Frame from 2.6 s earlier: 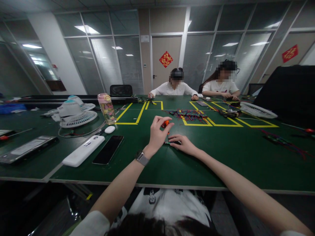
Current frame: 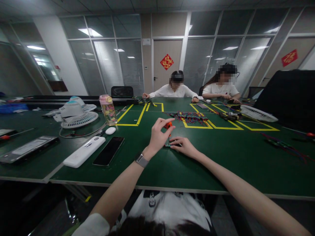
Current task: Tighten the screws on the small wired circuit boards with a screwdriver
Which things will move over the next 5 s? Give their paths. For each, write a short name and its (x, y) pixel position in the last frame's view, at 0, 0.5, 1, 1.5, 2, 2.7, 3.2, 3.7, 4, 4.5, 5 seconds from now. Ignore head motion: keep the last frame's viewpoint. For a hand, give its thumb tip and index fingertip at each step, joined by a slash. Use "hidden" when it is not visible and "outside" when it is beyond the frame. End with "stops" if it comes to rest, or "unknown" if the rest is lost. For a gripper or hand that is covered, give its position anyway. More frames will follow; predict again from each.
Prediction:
left hand: (173, 126)/(175, 120) (173, 125)/(174, 121) (173, 126)/(174, 122) (172, 125)/(173, 121) (172, 125)/(172, 121) (167, 122)/(170, 115) (169, 123)/(172, 117) stops

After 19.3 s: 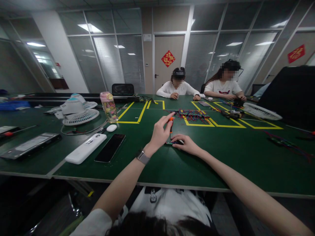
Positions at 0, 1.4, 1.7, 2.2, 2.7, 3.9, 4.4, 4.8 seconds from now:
left hand: (173, 122)/(177, 114) (171, 121)/(174, 114) (172, 121)/(172, 119) (176, 124)/(177, 120) (172, 122)/(171, 119) (166, 120)/(168, 112) (169, 121)/(170, 113) (166, 118)/(169, 112)

